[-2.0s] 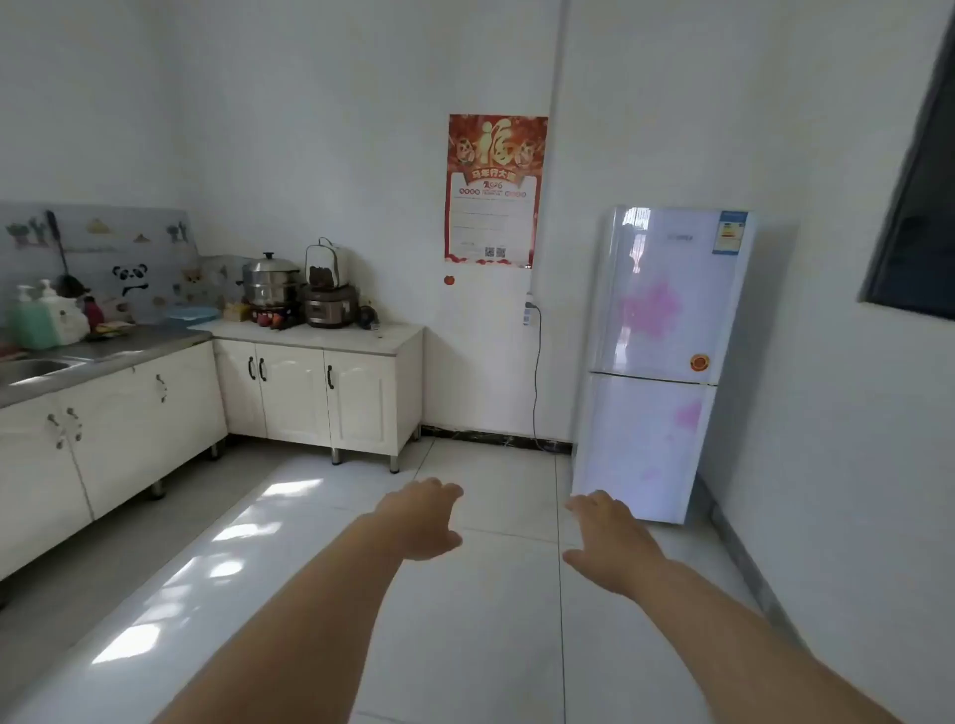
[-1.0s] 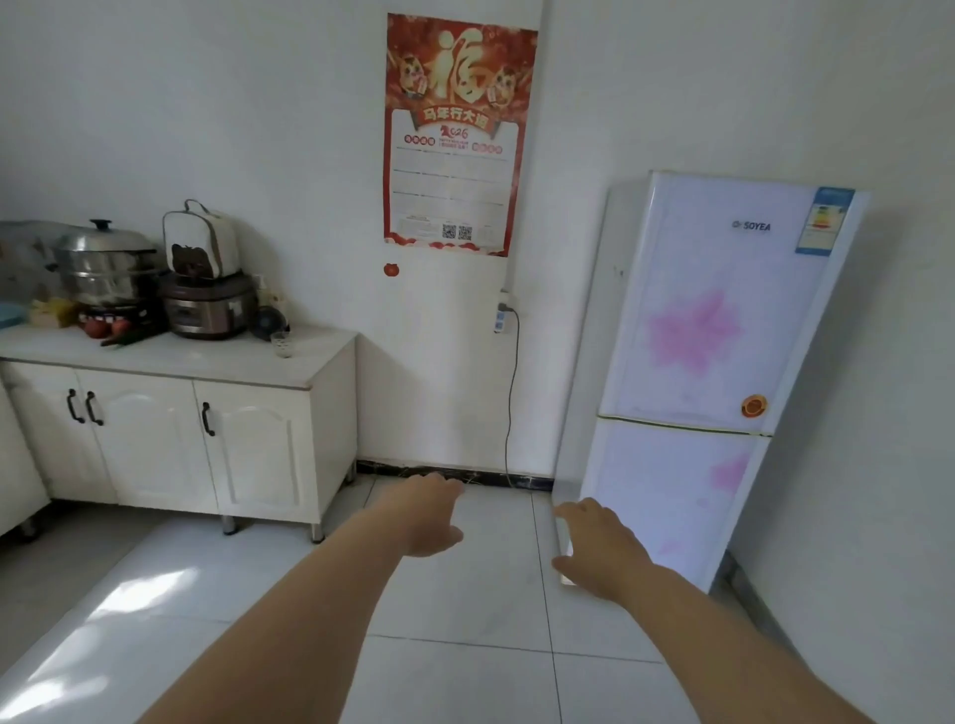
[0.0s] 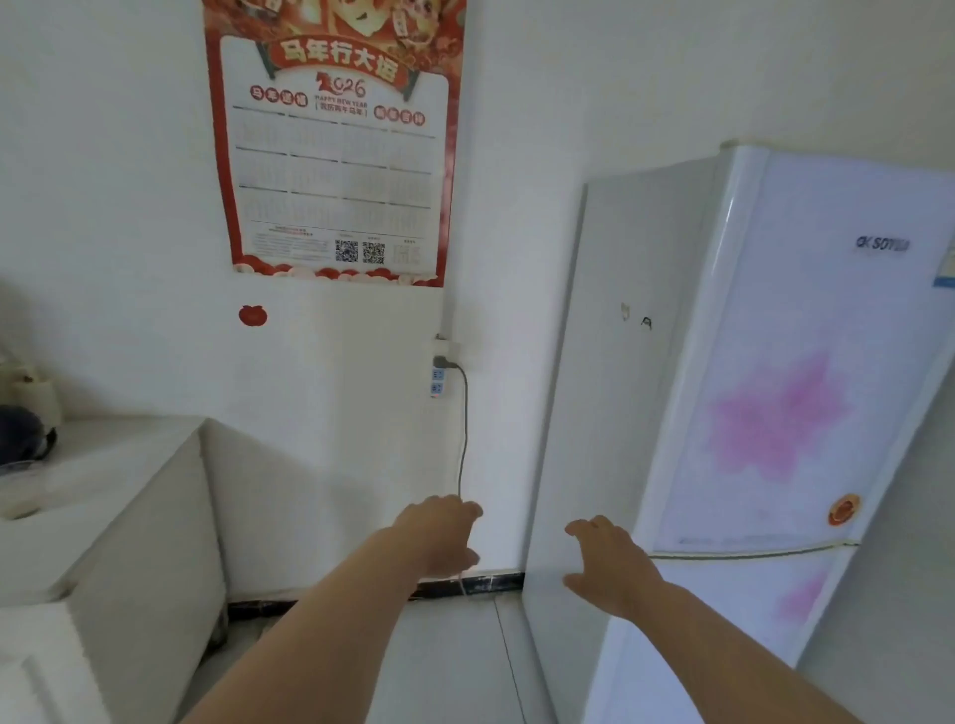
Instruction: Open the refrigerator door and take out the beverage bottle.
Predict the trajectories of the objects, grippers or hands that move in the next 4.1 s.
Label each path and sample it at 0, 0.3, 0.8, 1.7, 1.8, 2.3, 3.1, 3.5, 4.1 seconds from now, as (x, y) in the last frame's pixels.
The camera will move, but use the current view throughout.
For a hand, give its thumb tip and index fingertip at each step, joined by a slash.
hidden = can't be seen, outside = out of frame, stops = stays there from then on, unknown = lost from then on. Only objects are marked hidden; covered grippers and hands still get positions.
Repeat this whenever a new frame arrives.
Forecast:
upper refrigerator door: (806, 358) (806, 358) (806, 358) (806, 358) (806, 358) (806, 379) (872, 417) outside outside
left hand: (474, 546)/(480, 499) (476, 463)/(486, 435) (526, 402)/(540, 385) (632, 307)/(652, 295) (643, 301)/(665, 284) (682, 273)/(698, 242) (686, 274)/(697, 239) (688, 320)/(714, 300) (804, 378)/(834, 349)
right hand: (563, 568)/(566, 517) (542, 486)/(553, 453) (572, 424)/(589, 403) (655, 320)/(659, 291) (664, 309)/(666, 276) (694, 279)/(703, 240) (773, 307)/(784, 248) (746, 366)/(776, 328) (858, 443)/(881, 401)

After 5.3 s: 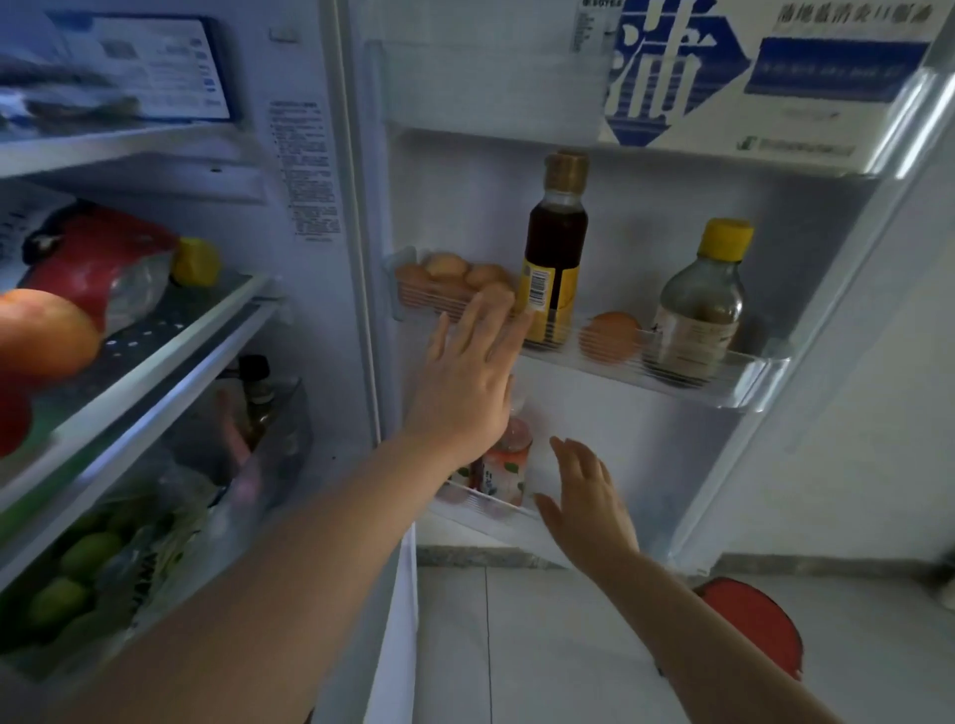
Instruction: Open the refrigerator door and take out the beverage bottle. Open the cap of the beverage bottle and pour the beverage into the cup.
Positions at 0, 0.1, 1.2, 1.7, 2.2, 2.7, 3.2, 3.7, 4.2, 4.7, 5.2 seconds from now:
pink-labeled beverage bottle: (507, 463) (507, 463) (524, 446) (483, 579) outside hidden hidden hidden hidden hidden hidden
white bottle cap: (515, 393) (516, 393) (523, 395) (475, 495) hidden hidden hidden hidden hidden hidden hidden
left hand: (509, 380)/(522, 310) (506, 378)/(522, 308) (507, 378)/(496, 324) (376, 589)/(365, 547) unknown
right hand: (535, 488)/(555, 429) (517, 476)/(550, 419) (503, 463)/(521, 407) (453, 596)/(463, 511) unknown

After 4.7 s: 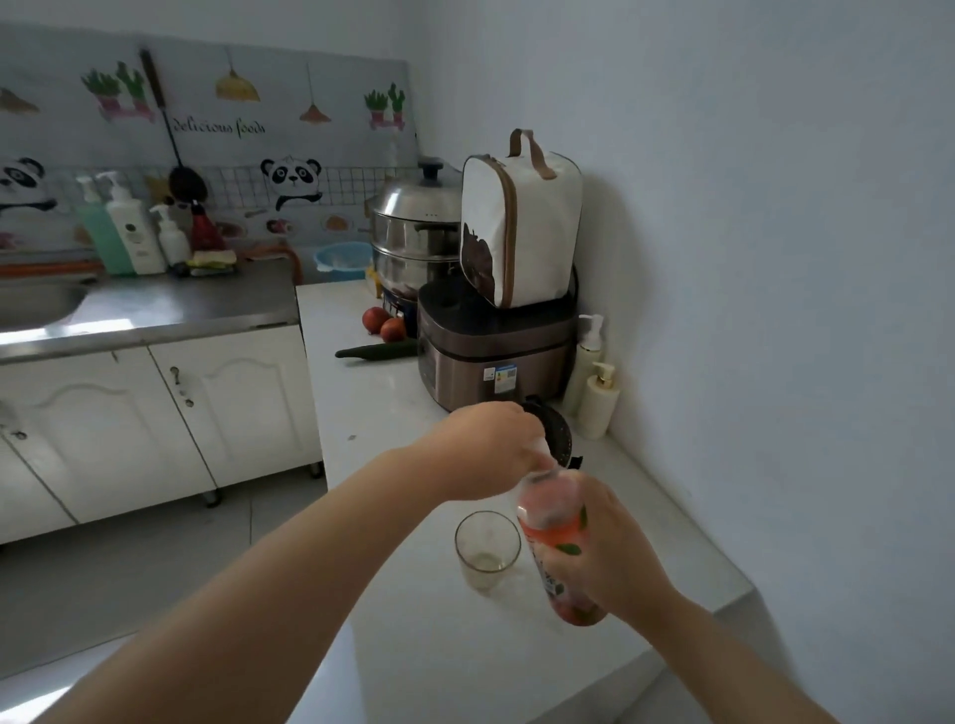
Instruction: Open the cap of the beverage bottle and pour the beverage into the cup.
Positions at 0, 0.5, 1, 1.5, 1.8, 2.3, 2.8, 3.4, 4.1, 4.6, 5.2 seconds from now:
pink-labeled beverage bottle: (560, 542) (582, 484) (580, 479) (571, 484) (582, 497) (590, 515) (593, 512) (597, 509) (596, 504) (574, 512) (570, 493)
white bottle cap: (539, 449) (562, 405) (554, 406) (533, 404) (479, 449) (464, 505) (464, 512) (466, 514) (466, 516) (468, 503) (523, 418)
left hand: (549, 447)/(536, 446) (585, 410)/(559, 406) (580, 409)/(548, 411) (560, 410)/(537, 393) (512, 460)/(482, 436) (492, 511)/(465, 492) (489, 516)/(464, 499) (492, 519)/(467, 499) (491, 520)/(467, 498) (494, 513)/(464, 485) (544, 417)/(520, 405)
right hand: (527, 544)/(552, 473) (557, 491)/(567, 438) (556, 486)/(559, 427) (548, 489)/(555, 427) (567, 512)/(558, 446) (593, 535)/(573, 497) (591, 533)/(563, 496) (592, 526)/(558, 491) (589, 521)/(554, 486) (577, 533)/(553, 488) (542, 491)/(547, 447)

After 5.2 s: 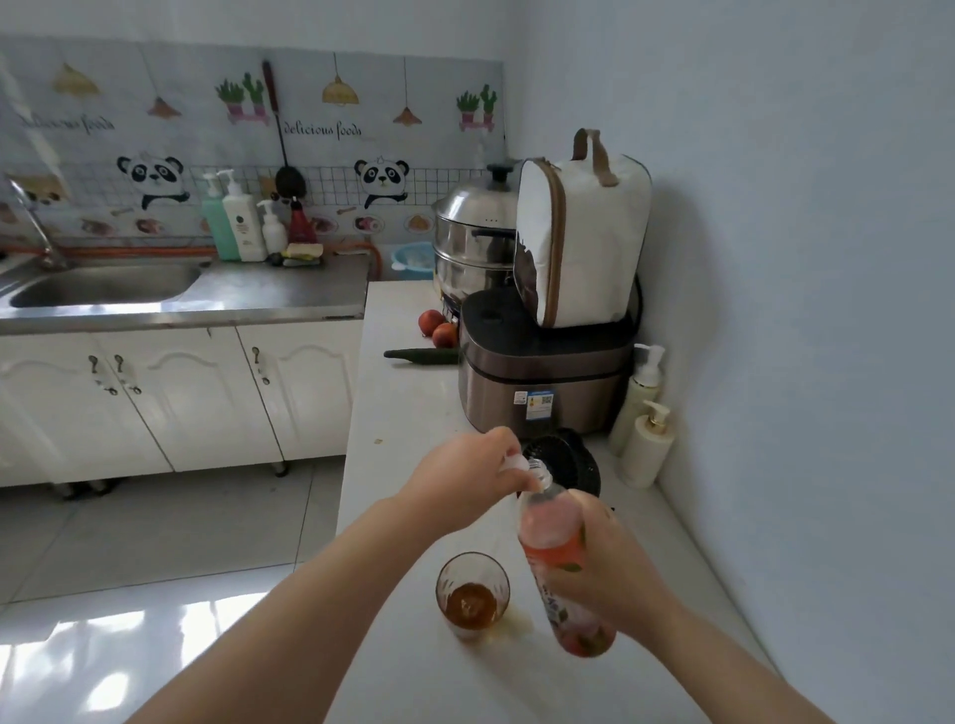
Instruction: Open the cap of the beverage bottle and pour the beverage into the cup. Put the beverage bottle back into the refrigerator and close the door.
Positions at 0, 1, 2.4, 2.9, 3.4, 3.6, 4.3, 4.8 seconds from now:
pink-labeled beverage bottle: (560, 564) (580, 514) (554, 503) (565, 508) (620, 533) (701, 587) hidden hidden
white bottle cap: (516, 464) (571, 407) (541, 398) (551, 404) (626, 431) (733, 478) hidden hidden
left hand: (537, 469)/(518, 448) (587, 408)/(614, 390) (569, 397)/(546, 345) (570, 403)/(563, 367) (608, 423)/(604, 380) (638, 469)/(645, 429) unknown
right hand: (524, 555)/(545, 501) (556, 509)/(574, 442) (527, 500)/(545, 430) (539, 507)/(556, 437) (596, 523)/(623, 469) (661, 570)/(717, 516) unknown

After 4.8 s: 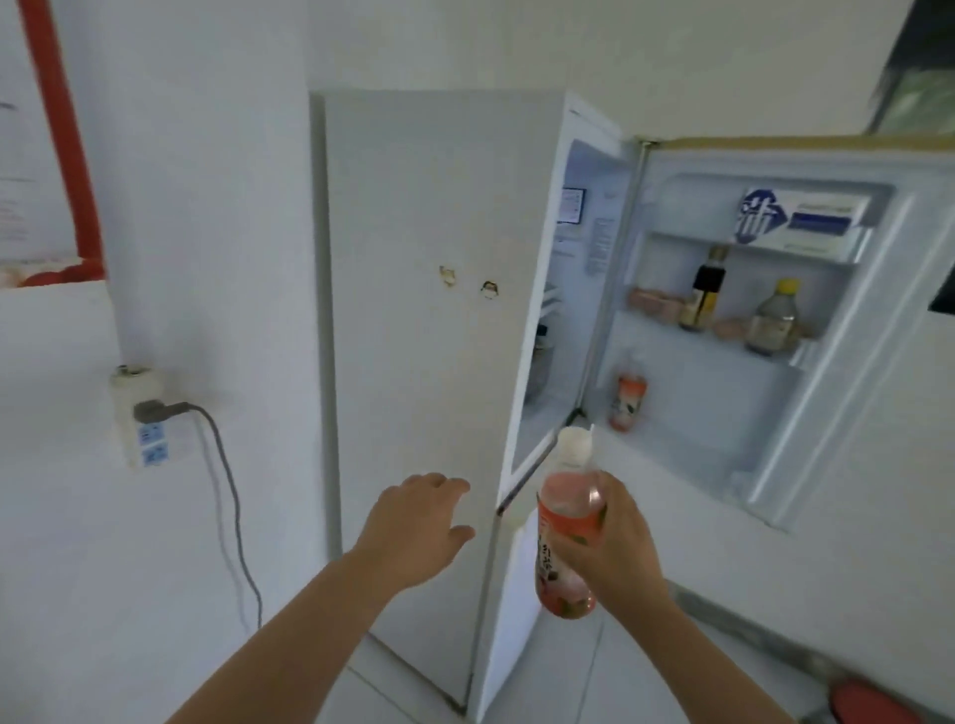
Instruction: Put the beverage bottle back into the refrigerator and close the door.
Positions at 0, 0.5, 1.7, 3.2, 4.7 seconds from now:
upper refrigerator door: (746, 321) (746, 321) (746, 321) (746, 321) (646, 283)
pink-labeled beverage bottle: (569, 533) (714, 485) (684, 377) (662, 367) hidden
white bottle cap: (575, 443) (718, 430) (682, 375) (671, 343) hidden
left hand: (477, 516)/(471, 470) (640, 464)/(637, 433) (672, 332)/(665, 301) (674, 325)/(670, 293) (564, 246)/(545, 190)
right hand: (541, 527)/(575, 473) (685, 481)/(719, 451) (675, 389)/(679, 375) (700, 351)/(708, 317) (680, 246)/(700, 204)

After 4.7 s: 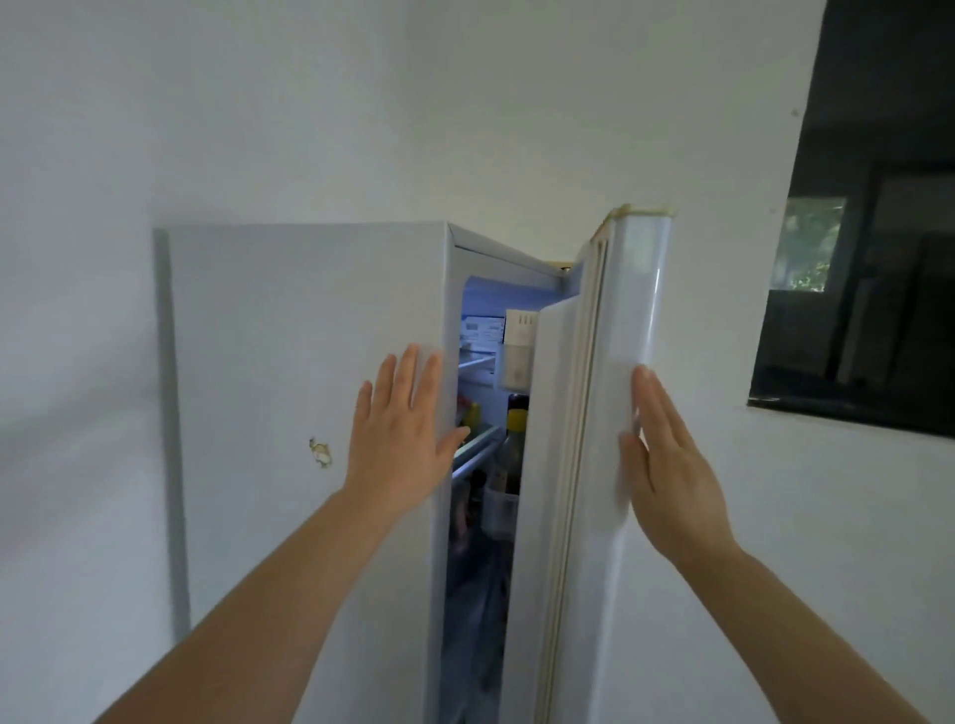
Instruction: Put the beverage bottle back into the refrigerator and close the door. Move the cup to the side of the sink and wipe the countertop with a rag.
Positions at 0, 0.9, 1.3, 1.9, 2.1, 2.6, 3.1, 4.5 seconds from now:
upper refrigerator door: (585, 470) (488, 439) (503, 453) (503, 453) hidden hidden hidden hidden
left hand: (464, 420)/(430, 345) (429, 428)/(406, 368) (393, 498)/(380, 431) outside unknown
right hand: (625, 430)/(642, 368) (471, 404)/(497, 348) (453, 487)/(470, 417) outside outside unknown

